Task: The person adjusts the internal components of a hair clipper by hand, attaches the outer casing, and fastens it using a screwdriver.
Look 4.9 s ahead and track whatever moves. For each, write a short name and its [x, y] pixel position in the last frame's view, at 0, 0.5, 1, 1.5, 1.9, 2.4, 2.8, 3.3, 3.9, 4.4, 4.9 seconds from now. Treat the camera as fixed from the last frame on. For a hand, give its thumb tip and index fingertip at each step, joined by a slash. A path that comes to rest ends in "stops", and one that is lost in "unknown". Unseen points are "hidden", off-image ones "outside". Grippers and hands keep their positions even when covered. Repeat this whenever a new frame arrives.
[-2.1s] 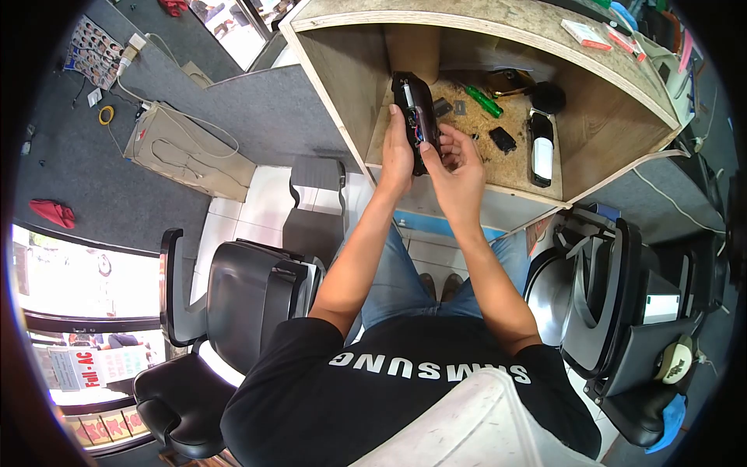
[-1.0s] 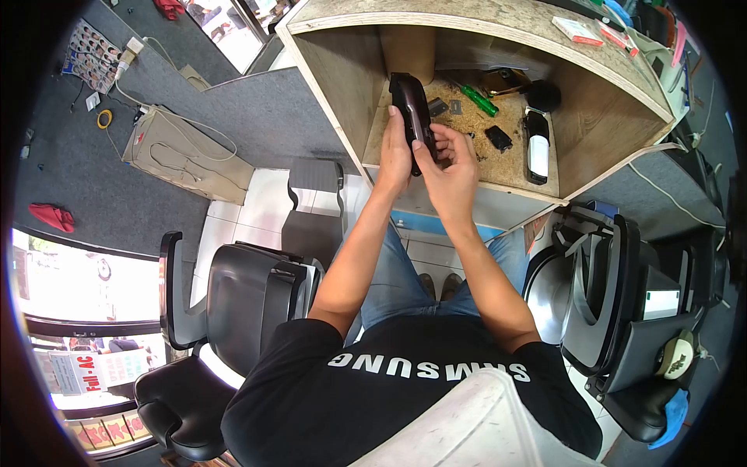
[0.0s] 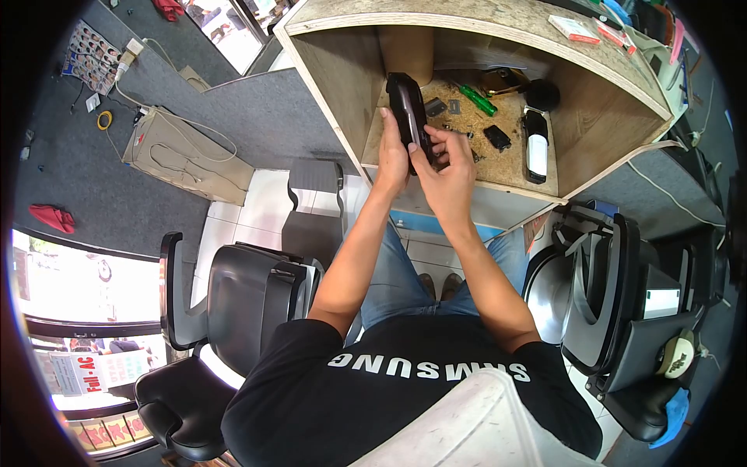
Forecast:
black hair clipper body: [403, 126] [402, 120] [406, 123] [406, 124] [406, 127] [412, 130] [413, 137] [417, 152] [419, 147] stops
dark maroon clipper cover: [411, 119] [414, 116] [416, 117] [415, 118] [411, 125] [414, 129] [413, 134] [419, 149] [423, 142] stops
left hand: [381, 110]/[416, 118] [405, 112]/[417, 108] [417, 112]/[422, 111] [416, 114]/[423, 111] [402, 111]/[420, 117] [410, 108]/[430, 112] [409, 124]/[437, 118] [442, 165]/[431, 144] [450, 169]/[423, 138] stops
right hand: [415, 148]/[428, 130] [416, 151]/[427, 132] [416, 151]/[429, 134] [417, 151]/[429, 133] [419, 151]/[422, 135] [420, 148]/[424, 138] [432, 152]/[436, 141] [431, 139]/[450, 117] [427, 144]/[443, 131] stops

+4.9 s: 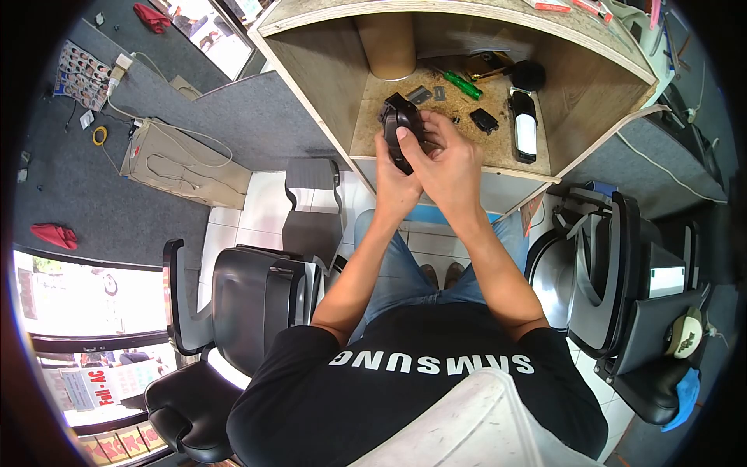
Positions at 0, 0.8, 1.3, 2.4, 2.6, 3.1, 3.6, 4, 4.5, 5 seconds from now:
black hair clipper body: [398, 133] [395, 136] [405, 158] [391, 134] [391, 133] [392, 133] [394, 132] [397, 134] stops
dark maroon clipper cover: [402, 128] [398, 130] [404, 156] [399, 121] [400, 121] [401, 123] [412, 112] [447, 85] [445, 113] [441, 111]
left hand: [436, 155]/[404, 126] [433, 159]/[401, 126] [389, 157]/[419, 151] [361, 117]/[415, 118] [361, 118]/[415, 117] [365, 118]/[416, 118] [365, 116]/[414, 113] [393, 120]/[409, 112] [392, 123]/[418, 110] [391, 127]/[420, 111]
right hand: [403, 132]/[420, 117] [399, 136]/[417, 120] [417, 115]/[408, 126] [415, 158]/[430, 132] [415, 158]/[430, 133] [416, 161]/[430, 142] [423, 155]/[435, 133] [451, 131]/[459, 116] [452, 124]/[464, 110] [459, 125]/[464, 116]

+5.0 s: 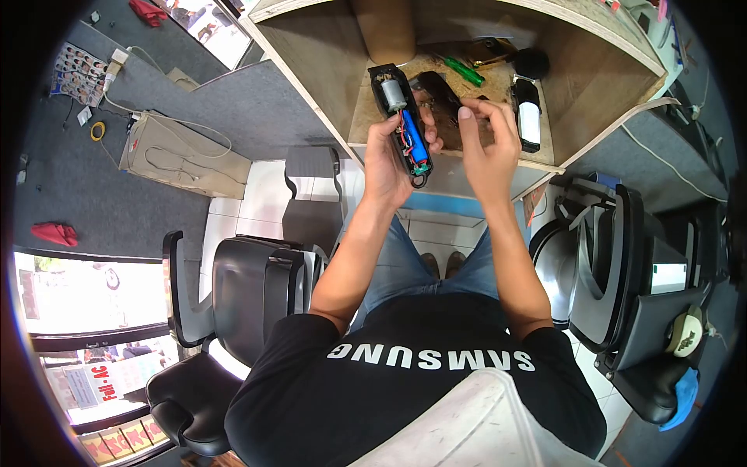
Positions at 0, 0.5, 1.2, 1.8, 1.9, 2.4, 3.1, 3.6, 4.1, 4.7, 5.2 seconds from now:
blue cylindrical battery: [412, 137] [419, 125] [422, 139] [415, 140] [416, 139] [416, 137] [421, 143] [423, 150] [415, 145] [411, 139] [419, 145]
left hand: [390, 113]/[419, 97] [398, 123]/[419, 105] [401, 130]/[413, 111] [409, 127]/[415, 113] [410, 127]/[415, 114] [415, 128]/[415, 113] [417, 133]/[416, 115] [422, 141]/[424, 119] [413, 132]/[421, 103] [406, 124]/[419, 108] [414, 135]/[424, 124]
right hand: [460, 112]/[466, 103] [425, 142]/[431, 135] [425, 139]/[425, 134] [423, 158]/[424, 150] [422, 157]/[425, 149] [419, 155]/[427, 148] [434, 153]/[426, 130] [436, 161]/[426, 136] [435, 154]/[433, 128] [424, 170]/[423, 145] [432, 178]/[432, 166]

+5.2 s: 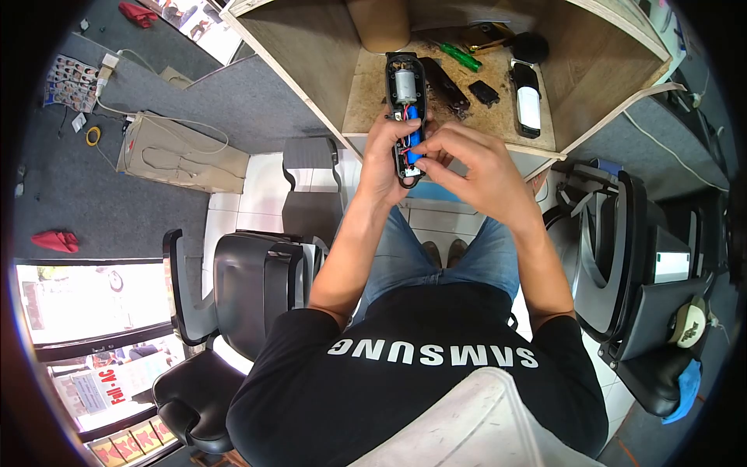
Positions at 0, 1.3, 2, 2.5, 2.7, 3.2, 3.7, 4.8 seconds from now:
black hair clipper body: [406, 117] [394, 114] [400, 118] [404, 120] [405, 122] [418, 128] [416, 125] [408, 120]
left hand: [408, 123]/[419, 111] [356, 93]/[414, 105] [362, 93]/[416, 106] [361, 92]/[420, 106] [362, 92]/[423, 105] [389, 89]/[439, 106] [371, 94]/[428, 109] [373, 106]/[418, 118]
right hand: [428, 167]/[427, 155] [430, 181]/[426, 163] [434, 166]/[435, 155] [432, 166]/[435, 155] [441, 158]/[443, 148] [436, 167]/[428, 151] [435, 170]/[431, 152] [438, 174]/[433, 157]

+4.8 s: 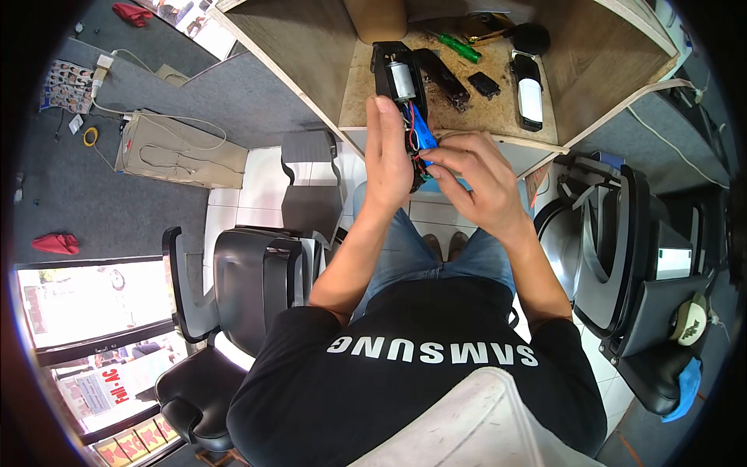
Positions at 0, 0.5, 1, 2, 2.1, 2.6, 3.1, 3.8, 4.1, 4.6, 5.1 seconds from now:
black hair clipper body: [405, 113] [411, 115] [406, 115] [425, 133] [425, 137] [426, 135] [427, 134] [426, 134] [430, 135] [413, 125] [402, 119]
blue cylindrical battery: [423, 130] [429, 134] [423, 134] [428, 154] [429, 155] [430, 153] [430, 151] [429, 148] [430, 151] [421, 135] [417, 131]
left hand: [368, 99]/[416, 110] [393, 109]/[402, 96] [377, 109]/[402, 101] [401, 94]/[441, 127] [405, 99]/[442, 131] [401, 95]/[445, 127] [402, 96]/[449, 125] [401, 96]/[448, 131] [406, 96]/[456, 130] [377, 93]/[429, 114] [363, 93]/[414, 108]
right hand: [437, 168]/[431, 151] [442, 158]/[449, 132] [429, 164]/[439, 131] [444, 130]/[441, 118] [450, 130]/[446, 121] [455, 136]/[445, 120] [431, 172]/[435, 125] [430, 182]/[426, 123] [427, 182]/[424, 124] [436, 161]/[427, 130] [420, 165]/[420, 148]

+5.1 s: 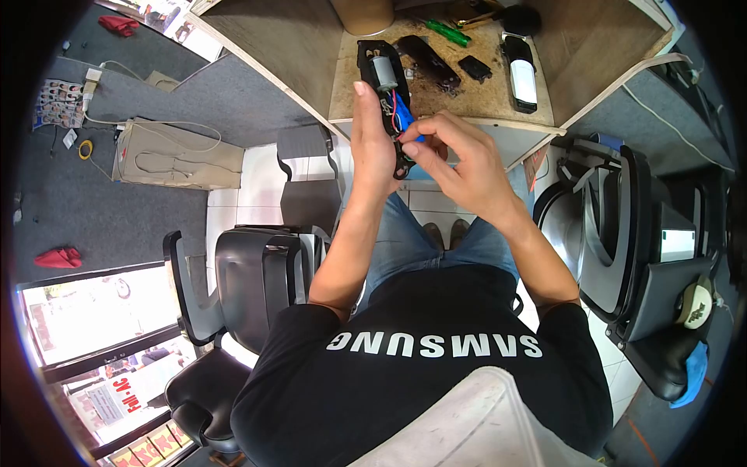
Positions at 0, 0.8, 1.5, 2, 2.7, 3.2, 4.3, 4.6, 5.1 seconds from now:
black hair clipper body: [390, 107] [386, 105] [389, 105] [393, 107] [399, 108] [403, 111] [414, 118] [417, 117] [378, 72]
blue cylindrical battery: [405, 118] [408, 118] [411, 119] [417, 123] [421, 112] [418, 125] [419, 135] [418, 140] [382, 82]
left hand: [348, 84]/[402, 95] [355, 88]/[390, 94] [363, 92]/[390, 94] [358, 94]/[405, 101] [363, 87]/[413, 94] [370, 89]/[408, 93] [386, 89]/[425, 99] [378, 90]/[434, 106] [355, 45]/[392, 51]
right hand: [411, 154]/[410, 135] [419, 148]/[418, 123] [418, 137]/[422, 122] [418, 131]/[422, 114] [426, 127]/[428, 100] [424, 132]/[425, 101] [429, 128]/[435, 116] [430, 120]/[451, 118] [443, 65]/[457, 68]

